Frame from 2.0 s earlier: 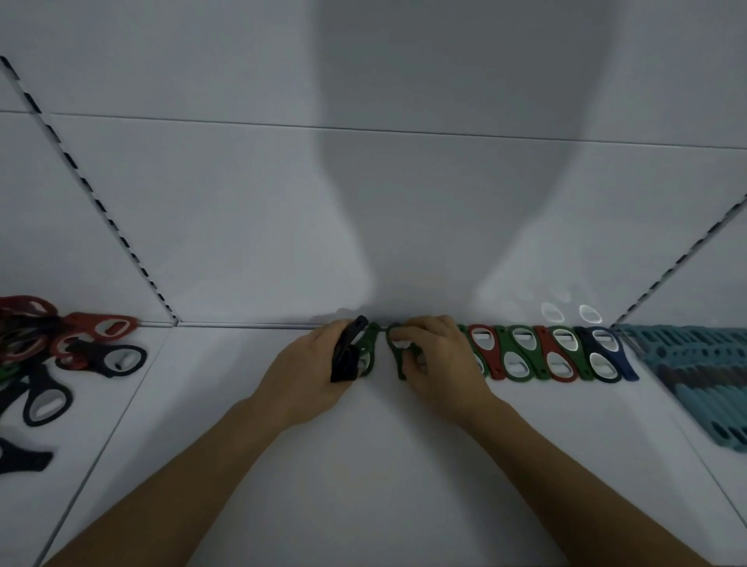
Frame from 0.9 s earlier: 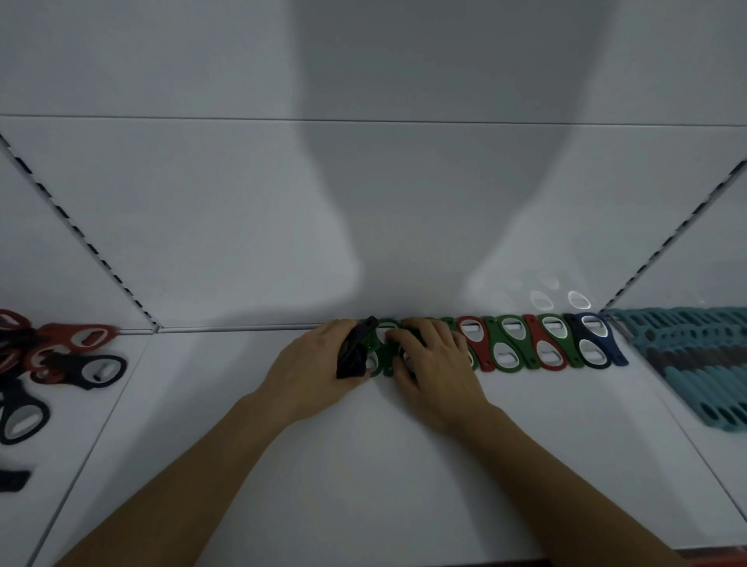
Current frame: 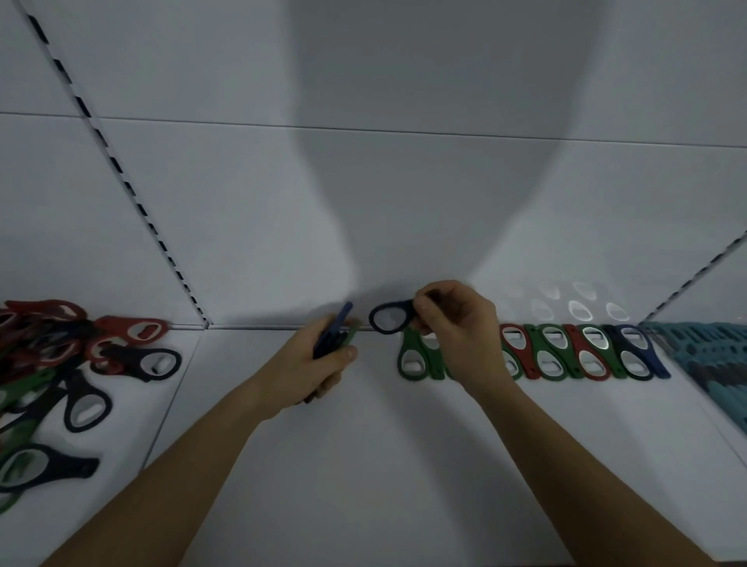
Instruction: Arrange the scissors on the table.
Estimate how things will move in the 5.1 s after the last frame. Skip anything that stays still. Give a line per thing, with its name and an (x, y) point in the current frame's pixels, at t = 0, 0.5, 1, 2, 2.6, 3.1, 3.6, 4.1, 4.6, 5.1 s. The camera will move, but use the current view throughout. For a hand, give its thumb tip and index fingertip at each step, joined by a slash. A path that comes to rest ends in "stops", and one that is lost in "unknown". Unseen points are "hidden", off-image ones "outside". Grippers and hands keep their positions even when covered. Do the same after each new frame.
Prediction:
black bottle opener: (400, 313) (377, 351) (384, 340) (389, 366) (386, 356) (384, 349) (382, 348) (371, 349) stops
green bottle opener: hidden hidden hidden (321, 348) (319, 354) (332, 351) (345, 352) (314, 354) stops
blue bottle opener: (336, 325) (363, 357) (384, 352) (307, 294) (339, 360) (357, 354) (371, 352) (353, 329) (329, 361) (344, 346)
bunch of bottle openers: (328, 347) (353, 367) (374, 364) (309, 318) (326, 370) (344, 365) (358, 364) (297, 342) (298, 366) (333, 363)
left hand: (354, 347)/(359, 329) (371, 381)/(368, 355) (393, 374)/(383, 347) (323, 330)/(331, 310) (343, 375)/(343, 356) (358, 365)/(353, 351) (371, 365)/(364, 351) (308, 347)/(310, 329) (322, 376)/(321, 343) (355, 370)/(346, 341)
right hand: (420, 301)/(418, 301) (395, 367)/(397, 351) (413, 359)/(415, 336) (373, 340)/(379, 322) (367, 327)/(371, 310) (398, 358)/(393, 343) (397, 357)/(396, 331) (382, 322)/(378, 316) (349, 368)/(352, 349) (375, 363)/(379, 340)

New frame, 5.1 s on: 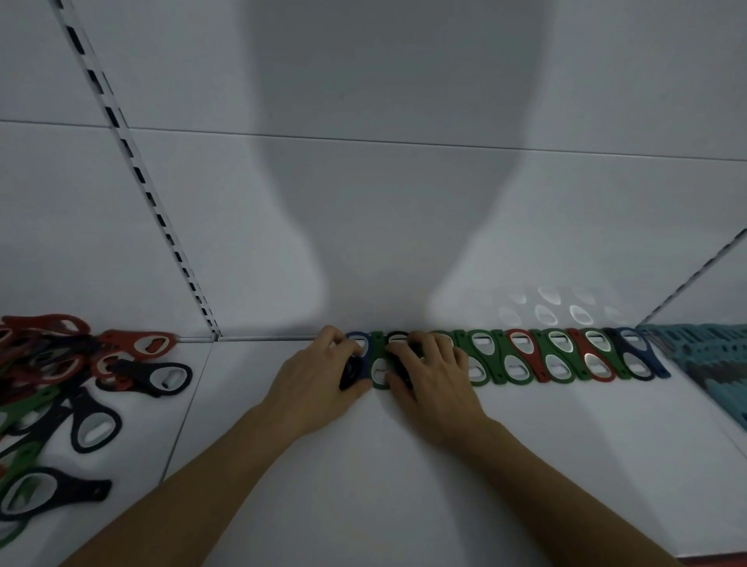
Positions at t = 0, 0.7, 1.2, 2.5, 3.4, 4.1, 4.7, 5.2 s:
blue bottle opener: (358, 354) (362, 374) (362, 374) (362, 374) (358, 353) stops
black bottle opener: hidden (351, 342) (323, 365) (332, 368) stops
black bottle opener: hidden hidden hidden (307, 374) (302, 357) (311, 359) stops
black bottle opener: hidden hidden hidden hidden hidden (286, 367) (270, 345) (279, 372)
bunch of bottle openers: (349, 372) (314, 353) (281, 358) (290, 372) (283, 379) hidden hidden hidden
left hand: (372, 378)/(360, 349) (335, 343)/(346, 338) (303, 361)/(302, 355) (312, 365)/(331, 361) (304, 384)/(304, 354) (285, 380)/(315, 334) (224, 359)/(229, 340) (280, 390)/(283, 355)
right hand: (391, 371)/(393, 348) (360, 329)/(356, 326) (325, 391)/(323, 371) (336, 348)/(332, 335) (363, 373)/(367, 352) (337, 375)/(336, 342) (296, 340)/(291, 336) (330, 375)/(333, 353)

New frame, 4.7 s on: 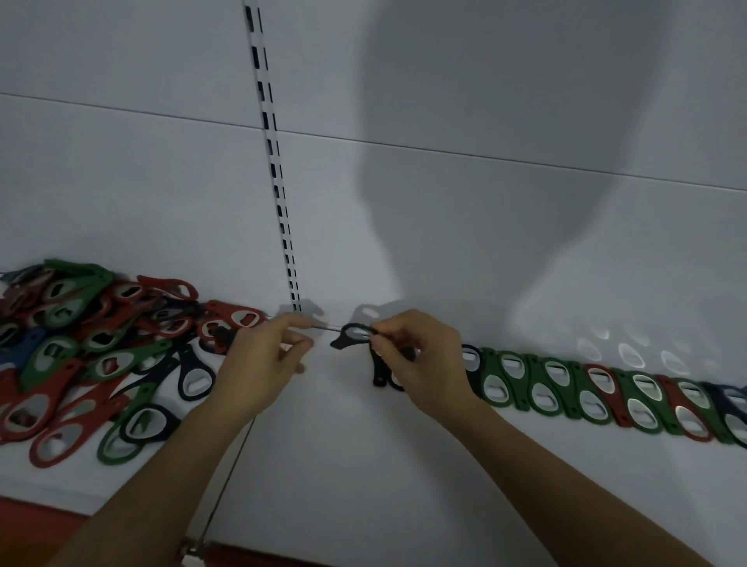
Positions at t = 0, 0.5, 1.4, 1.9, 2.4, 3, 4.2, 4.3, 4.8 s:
black bottle opener: (355, 336) (351, 362) (362, 358) (356, 363) (360, 361) (362, 355) stops
green bottle opener: hidden hidden hidden (329, 356) (327, 351) (337, 347) (345, 345) stops
pile of colored bottle openers: (99, 345) (99, 345) (99, 345) (99, 345) (99, 345) (99, 345) (99, 345) (103, 343) (82, 346)
left hand: (306, 342)/(313, 325) (350, 380)/(356, 348) (343, 360)/(359, 342) (316, 360)/(331, 348) (324, 386)/(327, 367) (328, 368)/(338, 340) (176, 376)/(162, 331) (159, 393)/(145, 342) (56, 316)/(55, 289)
right hand: (377, 336)/(374, 331) (399, 375)/(403, 355) (409, 373)/(410, 353) (357, 363)/(356, 361) (385, 347)/(367, 332) (405, 376)/(408, 350) (252, 363)/(259, 331) (236, 363)/(241, 324) (173, 340)/(173, 293)

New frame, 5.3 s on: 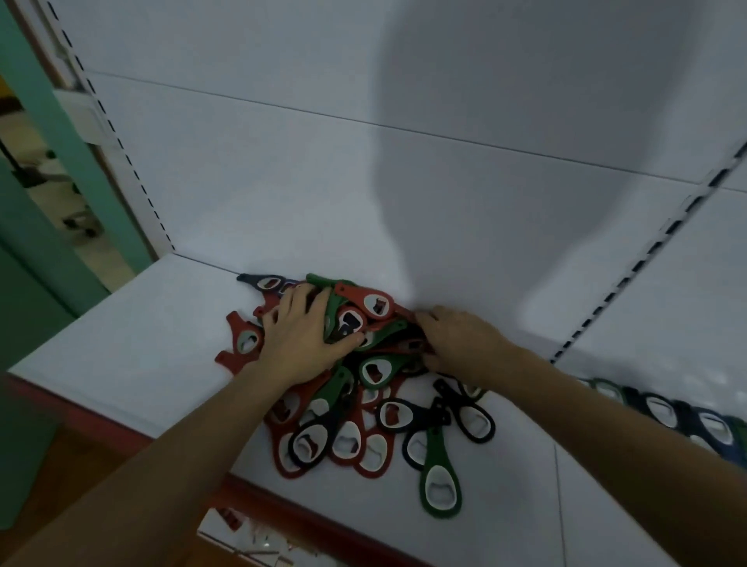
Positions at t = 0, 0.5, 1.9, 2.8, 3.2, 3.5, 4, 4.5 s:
pile of colored bottle openers: (350, 368) (348, 370) (317, 361) stops
bunch of bottle openers: hidden hidden (362, 322) (407, 347) (491, 366) (529, 381) (535, 381) (561, 372)
green bottle opener: hidden hidden (344, 269) (426, 293) (558, 321) (641, 356) (620, 403) (640, 415)
black bottle opener: hidden hidden (368, 351) (383, 391) (454, 411) (504, 422) (534, 409) (605, 407)
green bottle opener: hidden hidden (326, 276) (403, 304) (486, 322) (522, 334) (525, 334) (539, 332)
left hand: (363, 333)/(327, 286) (361, 340)/(346, 301) (376, 302)/(358, 277) (429, 356)/(437, 325) (512, 382)/(529, 368) (551, 393)/(573, 369) (567, 362)/(561, 358) (597, 346)/(577, 345)
right hand: (417, 349)/(416, 320) (414, 326)/(408, 312) (396, 296)/(387, 300) (440, 284)/(446, 271) (524, 309)/(526, 308) (654, 354)/(660, 332) (611, 371)/(612, 354) (585, 419)/(602, 379)

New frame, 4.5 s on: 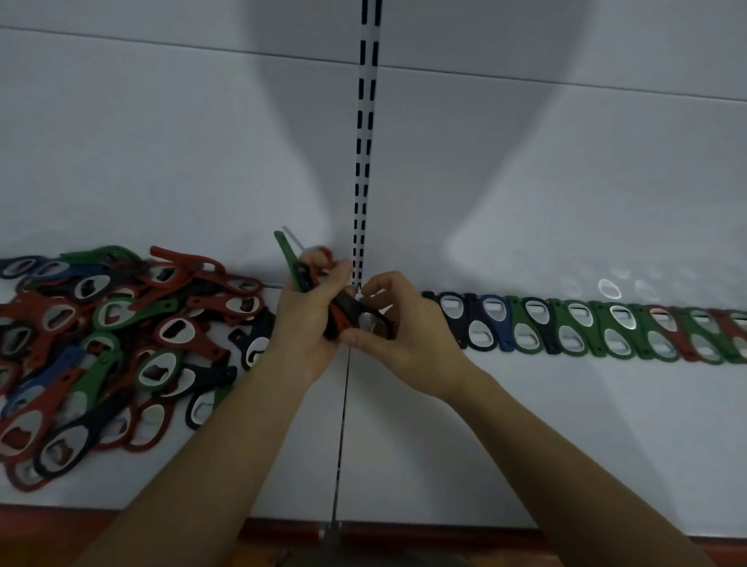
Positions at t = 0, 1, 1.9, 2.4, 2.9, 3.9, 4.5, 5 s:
bunch of bottle openers: (321, 295) (339, 309) (373, 332) (337, 318) (368, 317) (345, 307) (324, 345) (327, 369)
green bottle opener: (389, 318) (405, 337) (405, 337) (405, 337) (391, 334) (387, 318) stops
black bottle opener: (363, 318) (433, 296) (416, 272) (448, 297) (436, 316) (442, 312) (396, 394) (389, 392)
green bottle opener: (291, 260) (348, 297) (370, 328) (343, 327) (375, 322) (352, 310) (333, 331) (347, 355)
red bottle opener: hidden (305, 292) (359, 293) (332, 281) (370, 311) (337, 271) (288, 314) (303, 330)
left hand: (348, 261)/(337, 264) (356, 294)/(368, 278) (401, 317)/(410, 311) (372, 332)/(381, 281) (380, 338)/(369, 295) (374, 293)/(367, 268) (341, 331)/(340, 310) (353, 358)/(352, 341)
right hand: (342, 334)/(362, 292) (424, 302)/(427, 290) (379, 288)/(378, 281) (431, 294)/(440, 310) (424, 319)/(423, 301) (429, 331)/(425, 294) (396, 389)/(405, 376) (393, 385)/(402, 375)

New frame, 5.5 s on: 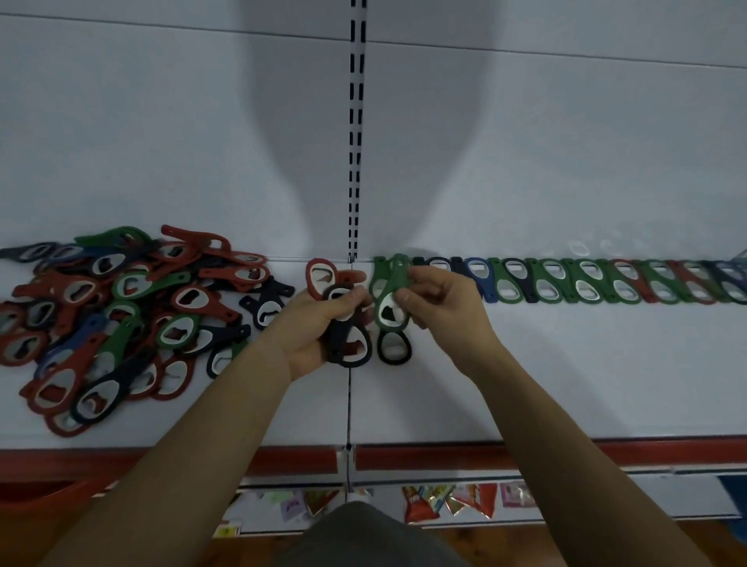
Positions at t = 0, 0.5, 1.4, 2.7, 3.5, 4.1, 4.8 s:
bunch of bottle openers: (341, 318) (328, 318) (379, 329) (384, 312) (385, 342) (399, 328) (411, 323)
black bottle opener: (394, 343) (394, 343) (403, 350) (455, 346) (455, 346) (455, 346) hidden
green bottle opener: (392, 297) (429, 336) (429, 335) (466, 348) stops
red bottle opener: (323, 279) (314, 277) (385, 329) (389, 310) (392, 343) (411, 329) (484, 337)
left hand: (364, 295)/(367, 283) (347, 309)/(360, 263) (384, 340)/(380, 315) (393, 324)/(402, 304) (397, 353)/(397, 320) (407, 337)/(407, 317) (427, 319)/(436, 315)
right hand: (399, 294)/(396, 278) (452, 337)/(424, 329) (425, 343)/(415, 325) (462, 350)/(452, 337) (443, 352)/(429, 334) (436, 331)/(438, 305) (489, 311)/(468, 304)

